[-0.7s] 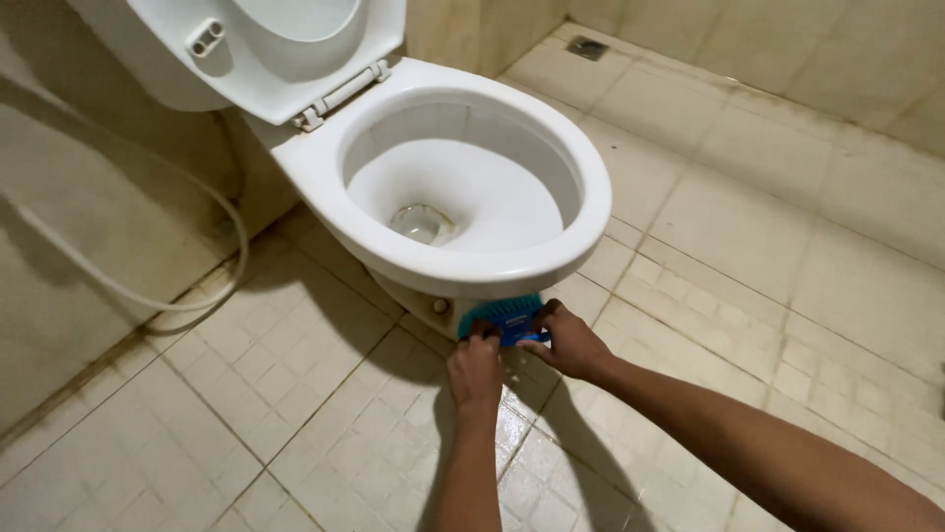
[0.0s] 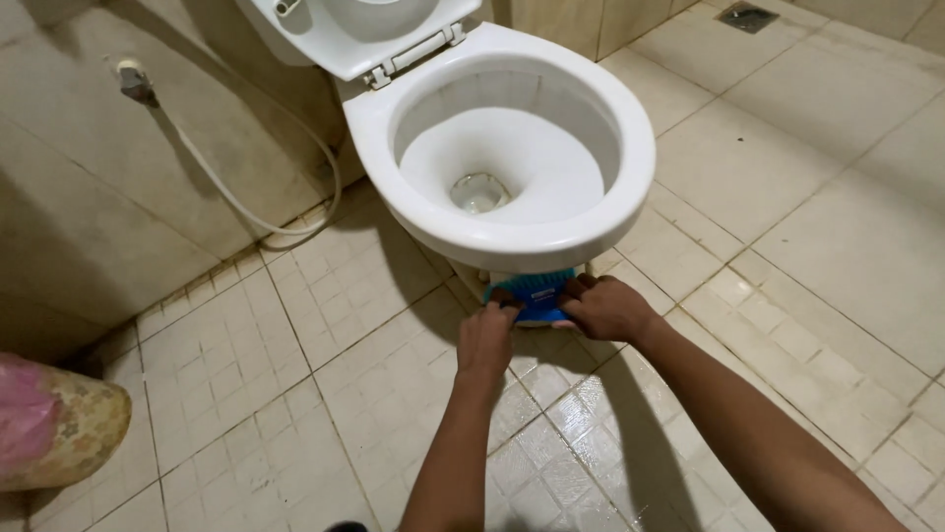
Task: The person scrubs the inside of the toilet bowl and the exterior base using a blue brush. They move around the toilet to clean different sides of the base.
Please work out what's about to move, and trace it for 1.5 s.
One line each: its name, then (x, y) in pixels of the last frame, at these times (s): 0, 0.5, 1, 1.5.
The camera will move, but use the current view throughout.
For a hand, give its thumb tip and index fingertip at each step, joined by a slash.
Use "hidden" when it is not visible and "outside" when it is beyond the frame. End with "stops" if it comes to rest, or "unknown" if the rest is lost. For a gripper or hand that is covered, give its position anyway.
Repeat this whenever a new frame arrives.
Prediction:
blue scrub brush: (534, 297) (551, 284) (546, 289) (542, 285)
left hand: (501, 327)/(516, 308) (521, 315)/(540, 296) (519, 319)/(534, 303) (516, 317)/(529, 300)
right hand: (554, 325)/(579, 310) (586, 307)/(595, 293) (572, 320)/(583, 311) (560, 314)/(584, 309)

